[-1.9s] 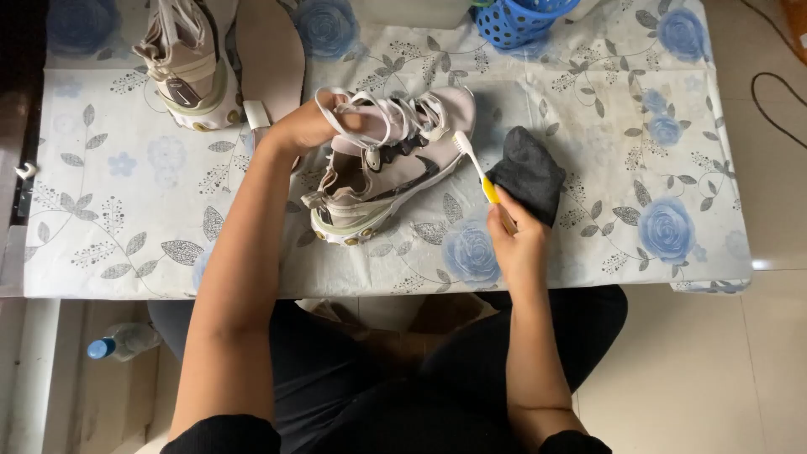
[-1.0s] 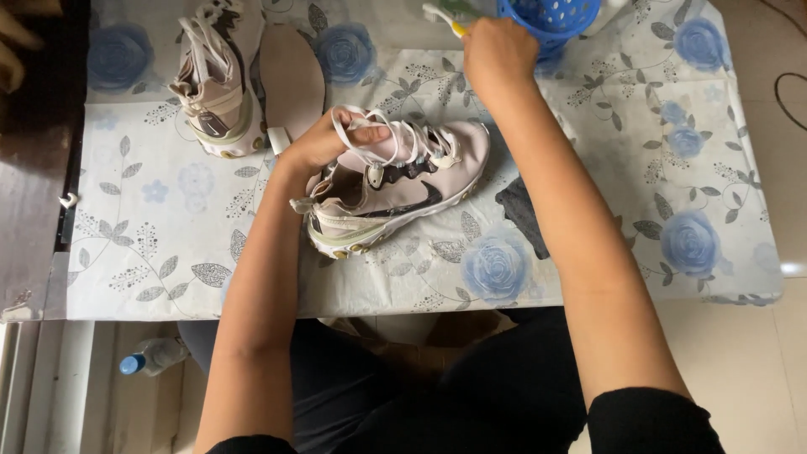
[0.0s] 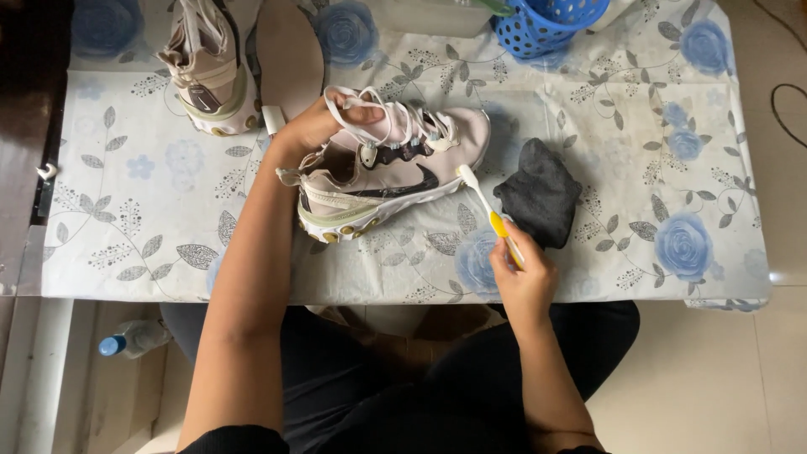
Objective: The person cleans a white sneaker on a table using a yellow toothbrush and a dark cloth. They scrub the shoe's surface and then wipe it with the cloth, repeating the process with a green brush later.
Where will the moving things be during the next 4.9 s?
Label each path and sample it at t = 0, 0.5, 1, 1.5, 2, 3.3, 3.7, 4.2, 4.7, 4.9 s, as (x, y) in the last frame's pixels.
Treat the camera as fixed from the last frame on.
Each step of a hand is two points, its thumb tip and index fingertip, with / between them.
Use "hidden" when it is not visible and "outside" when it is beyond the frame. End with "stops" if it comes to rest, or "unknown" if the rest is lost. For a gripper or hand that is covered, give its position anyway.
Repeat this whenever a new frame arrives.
yellow and white toothbrush: (496, 221) (495, 225) (490, 230) (473, 232) (483, 212) (468, 212) (458, 186) (444, 182) (448, 197) (478, 194)
right hand: (504, 240)/(507, 221) (508, 244)/(510, 229) (502, 249)/(503, 232) (482, 254)/(482, 235) (486, 232)/(489, 215) (478, 232)/(474, 212) (488, 196)/(467, 181) (475, 191)/(454, 178) (474, 213)/(455, 193) (502, 216)/(486, 193)

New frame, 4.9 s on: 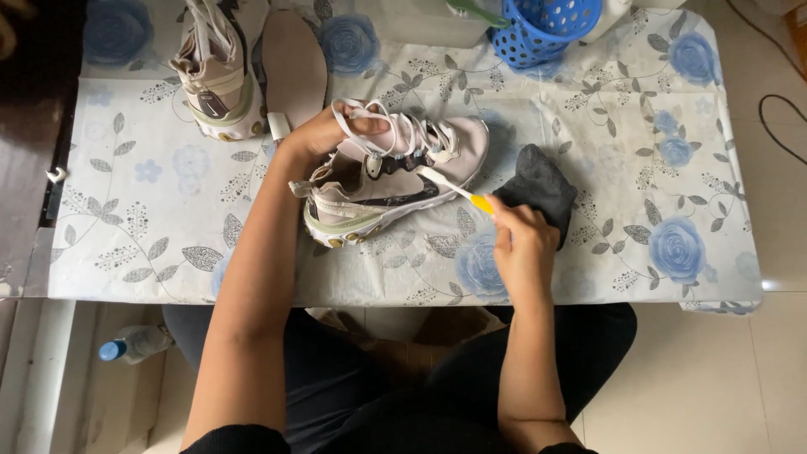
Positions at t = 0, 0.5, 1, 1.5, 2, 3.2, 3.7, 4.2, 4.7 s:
yellow and white toothbrush: (477, 201) (457, 203) (489, 203) (490, 201) (494, 201) (501, 216) (444, 232) (445, 222) (439, 229)
right hand: (499, 221)/(484, 199) (479, 223)/(465, 202) (509, 227)/(499, 205) (507, 220)/(499, 202) (507, 222)/(503, 203) (514, 232)/(511, 212) (454, 250)/(449, 229) (458, 243)/(454, 219) (454, 251)/(447, 227)

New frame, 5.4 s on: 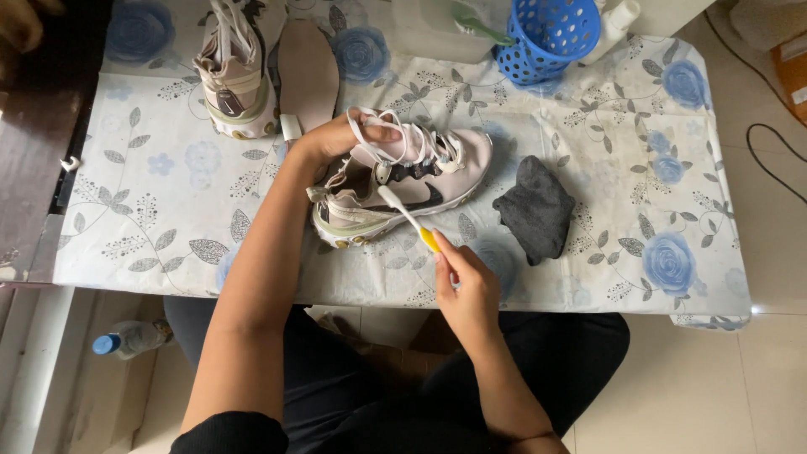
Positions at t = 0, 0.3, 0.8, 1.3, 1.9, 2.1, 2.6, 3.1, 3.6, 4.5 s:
yellow and white toothbrush: (425, 235) (449, 230) (450, 242) (448, 230) (438, 227) (431, 227) (460, 216) (460, 216) (444, 223) (498, 222)
right hand: (439, 258)/(433, 232) (462, 251)/(459, 227) (458, 263)/(455, 240) (461, 251)/(459, 229) (448, 249)/(445, 225) (444, 249)/(439, 225) (486, 233)/(466, 214) (484, 234)/(468, 216) (464, 242)/(451, 221) (509, 245)/(507, 222)

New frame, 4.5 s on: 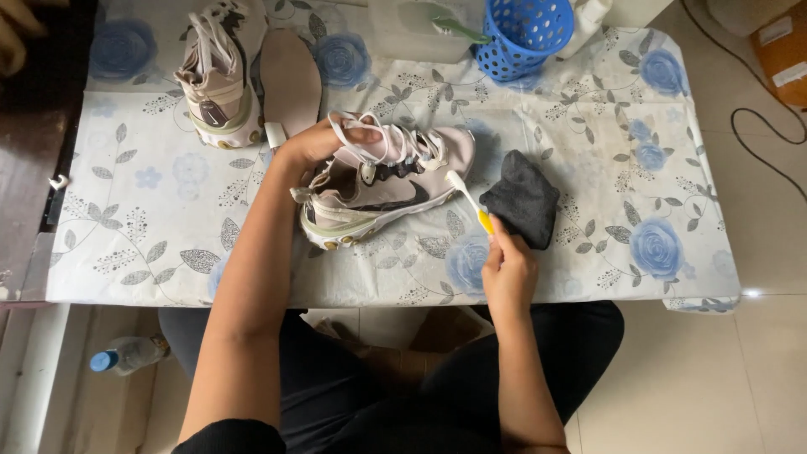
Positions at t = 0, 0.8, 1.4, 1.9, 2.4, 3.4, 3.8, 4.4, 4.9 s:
yellow and white toothbrush: (483, 218) (441, 226) (395, 215) (393, 216) (404, 228) (454, 225) (463, 220) (443, 227) (475, 206)
left hand: (383, 136)/(375, 139) (379, 125)/(374, 135) (371, 126)/(368, 134) (370, 126)/(369, 132) (372, 131)/(373, 136) (378, 128)/(373, 136) stops
right hand: (494, 240)/(491, 218) (457, 243)/(446, 222) (422, 229)/(403, 208) (415, 232)/(398, 209) (421, 246)/(410, 224) (470, 244)/(461, 222) (483, 239)/(475, 218) (457, 248)/(448, 224) (492, 233)/(483, 207)

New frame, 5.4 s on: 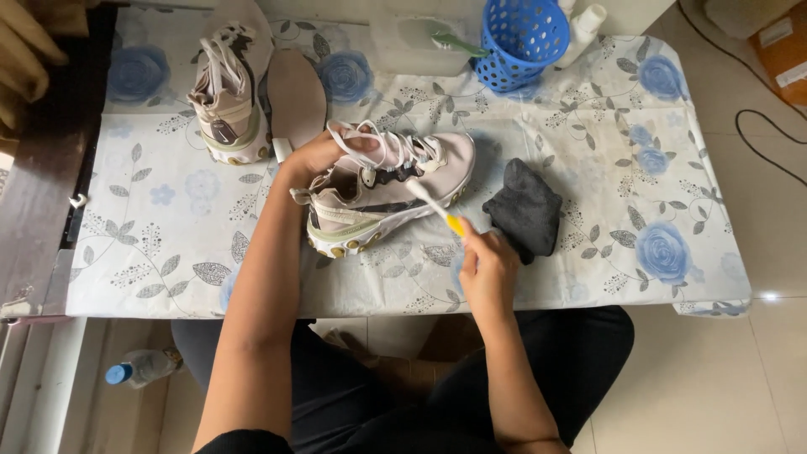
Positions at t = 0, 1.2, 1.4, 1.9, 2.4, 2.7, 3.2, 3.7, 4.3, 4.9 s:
yellow and white toothbrush: (453, 222) (446, 221) (416, 229) (439, 215) (464, 208) (442, 209) (454, 222) (457, 225) (417, 233) (441, 234)
right hand: (469, 241)/(458, 222) (469, 252)/(455, 224) (445, 258)/(424, 228) (464, 242)/(446, 216) (489, 232)/(473, 207) (467, 233)/(449, 208) (474, 250)/(463, 224) (473, 250)/(465, 225) (444, 252)/(425, 228) (462, 253)/(447, 233)

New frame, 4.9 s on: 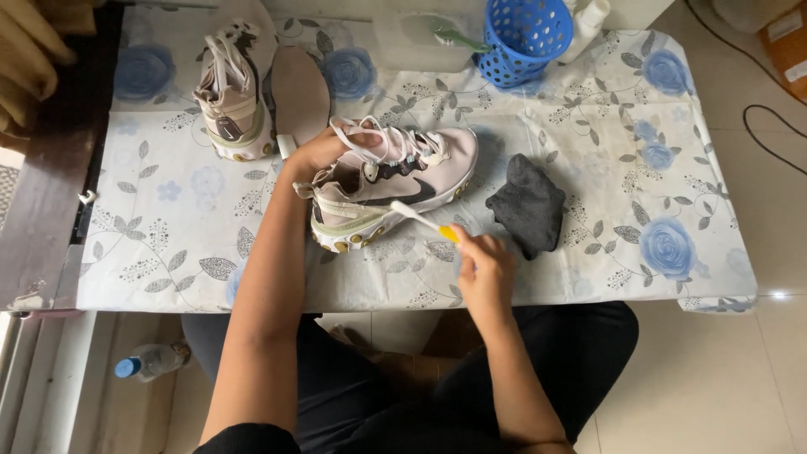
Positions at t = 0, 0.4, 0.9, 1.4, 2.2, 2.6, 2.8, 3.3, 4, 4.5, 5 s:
yellow and white toothbrush: (445, 231) (455, 235) (498, 210) (461, 219) (428, 231) (420, 228) (442, 222) (416, 228) (469, 228) (421, 237) (440, 219)
right hand: (466, 249)/(451, 229) (472, 253)/(459, 232) (512, 235)/(506, 210) (477, 239)/(468, 218) (444, 256)/(433, 231) (446, 257)/(435, 227) (463, 252)/(452, 222) (442, 253)/(423, 227) (488, 254)/(478, 229) (441, 261)/(426, 233) (468, 241)/(447, 220)

